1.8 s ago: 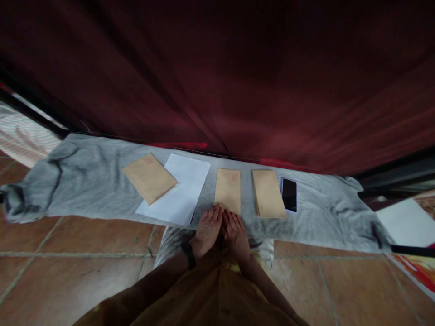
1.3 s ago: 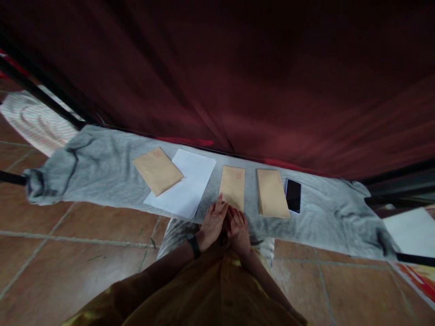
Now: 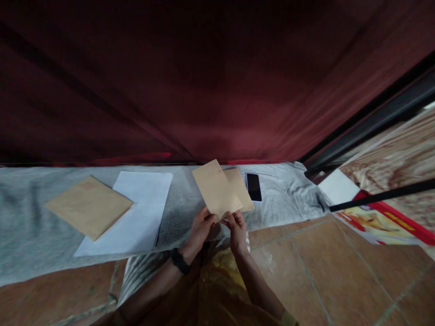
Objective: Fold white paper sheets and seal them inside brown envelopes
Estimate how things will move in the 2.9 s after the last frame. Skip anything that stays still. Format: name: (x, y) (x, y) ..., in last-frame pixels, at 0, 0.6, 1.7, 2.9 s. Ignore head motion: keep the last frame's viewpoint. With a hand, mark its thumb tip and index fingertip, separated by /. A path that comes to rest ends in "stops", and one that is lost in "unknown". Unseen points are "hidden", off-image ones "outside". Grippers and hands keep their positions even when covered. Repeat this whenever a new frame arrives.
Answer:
brown envelope: (217, 189) (237, 188) stops
left hand: (218, 216)/(219, 210) (234, 210)/(234, 202) (228, 211)/(228, 200) (228, 220)/(235, 209)
right hand: (229, 213)/(227, 211) (253, 205)/(254, 202) (249, 207)/(249, 202) (250, 207)/(250, 203)

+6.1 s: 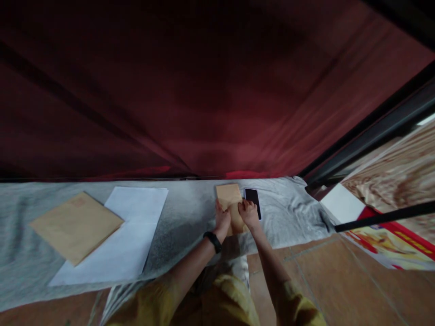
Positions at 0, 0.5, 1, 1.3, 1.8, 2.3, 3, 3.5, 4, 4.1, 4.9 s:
white paper sheet: (125, 233) (125, 233) (125, 233) (125, 233) (125, 233) (125, 233) (125, 228) (132, 227) (136, 233) (150, 233) (184, 224)
right hand: (241, 205)/(242, 205) (239, 204)/(240, 206) (239, 206)/(240, 206) (239, 207)/(239, 207) (236, 209)/(238, 202) (200, 241)/(194, 232) (200, 243)/(195, 233) (200, 243)/(195, 232) (199, 239)/(196, 232) (201, 236)/(197, 230) (208, 232)/(204, 226)

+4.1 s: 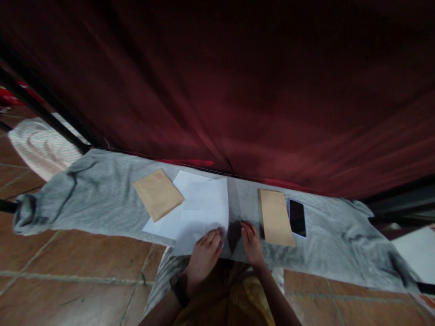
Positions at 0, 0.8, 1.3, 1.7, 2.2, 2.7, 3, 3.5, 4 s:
white paper sheet: (205, 213) (228, 214) (228, 215) (229, 212) (229, 212) (229, 212) (229, 212) (229, 212) (228, 217)
left hand: (219, 244)/(225, 238) (222, 237)/(225, 226) (221, 239)/(231, 229) (226, 238)/(231, 227) (230, 227)/(232, 215) (218, 225)/(218, 211) (215, 228)/(214, 213) (217, 250)/(224, 236) (208, 248)/(220, 244)
right hand: (245, 230)/(241, 223) (249, 229)/(245, 222) (246, 232)/(246, 219) (236, 235)/(237, 223) (236, 227)/(235, 215) (239, 227)/(242, 215) (240, 228)/(242, 215) (240, 228)/(242, 216) (248, 234)/(243, 223)

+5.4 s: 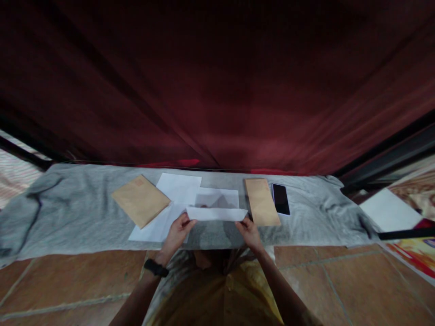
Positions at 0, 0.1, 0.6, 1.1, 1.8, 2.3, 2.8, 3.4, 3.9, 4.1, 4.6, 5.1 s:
left hand: (195, 220)/(194, 221) (197, 227)/(198, 223) (196, 233)/(198, 234) (195, 213)/(194, 218) (197, 208)/(193, 210) (198, 206)/(193, 208) (198, 204)/(194, 206) (198, 203)/(195, 204) (199, 203)/(195, 204) (198, 203)/(195, 204) (198, 204)/(194, 202) (221, 221)/(220, 208)
right hand: (238, 223)/(235, 221) (236, 228)/(232, 225) (238, 232)/(234, 229) (237, 216)/(237, 218) (236, 212)/(239, 213) (235, 209)/(239, 209) (236, 207)/(240, 207) (235, 209)/(238, 208) (218, 217)/(219, 206) stops

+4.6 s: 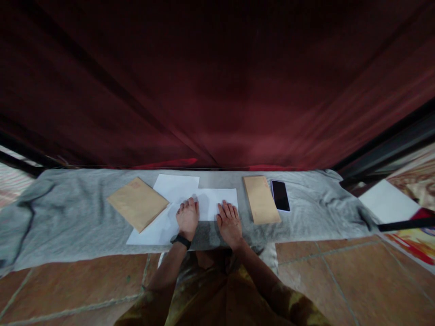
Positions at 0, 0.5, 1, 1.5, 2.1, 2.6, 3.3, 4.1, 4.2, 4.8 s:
left hand: (196, 204)/(193, 203) (221, 220)/(219, 207) (211, 221)/(209, 207) (210, 222)/(209, 208) (218, 212)/(215, 199) (216, 204)/(210, 194) (218, 224)/(216, 210) (217, 231)/(217, 216) stops
right hand: (218, 216)/(218, 205) (220, 219)/(218, 206) (228, 218)/(231, 206) (211, 206)/(211, 195) (224, 203)/(226, 193) (224, 204)/(226, 193) (223, 203)/(226, 193) (211, 217)/(210, 206) (213, 217)/(212, 206) (225, 217)/(225, 205)

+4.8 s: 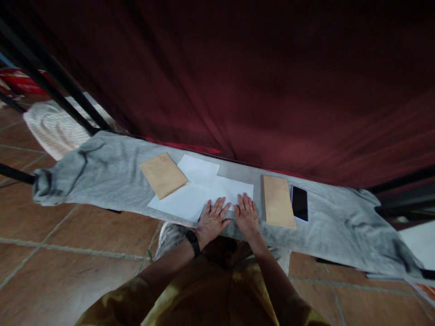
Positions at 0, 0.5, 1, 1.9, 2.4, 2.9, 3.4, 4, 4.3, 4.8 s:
white paper sheet: (230, 194) (231, 193) (231, 193) (239, 195) (234, 201) stops
left hand: (229, 220)/(231, 205) (219, 222)/(214, 204) (217, 222)/(213, 204) (216, 213)/(215, 195) (224, 226)/(228, 211) (225, 230)/(231, 219) (214, 226)/(228, 217) (214, 227)/(228, 216) (221, 222)/(228, 214) (238, 193)/(236, 182)
right hand: (237, 208)/(240, 196) (238, 208)/(244, 196) (240, 199)/(243, 189) (255, 193)/(254, 196) (247, 205)/(247, 206) (236, 209)/(234, 201) (220, 199)/(217, 191) (234, 184)/(236, 172) (233, 199)/(233, 189) (234, 201)/(236, 190)

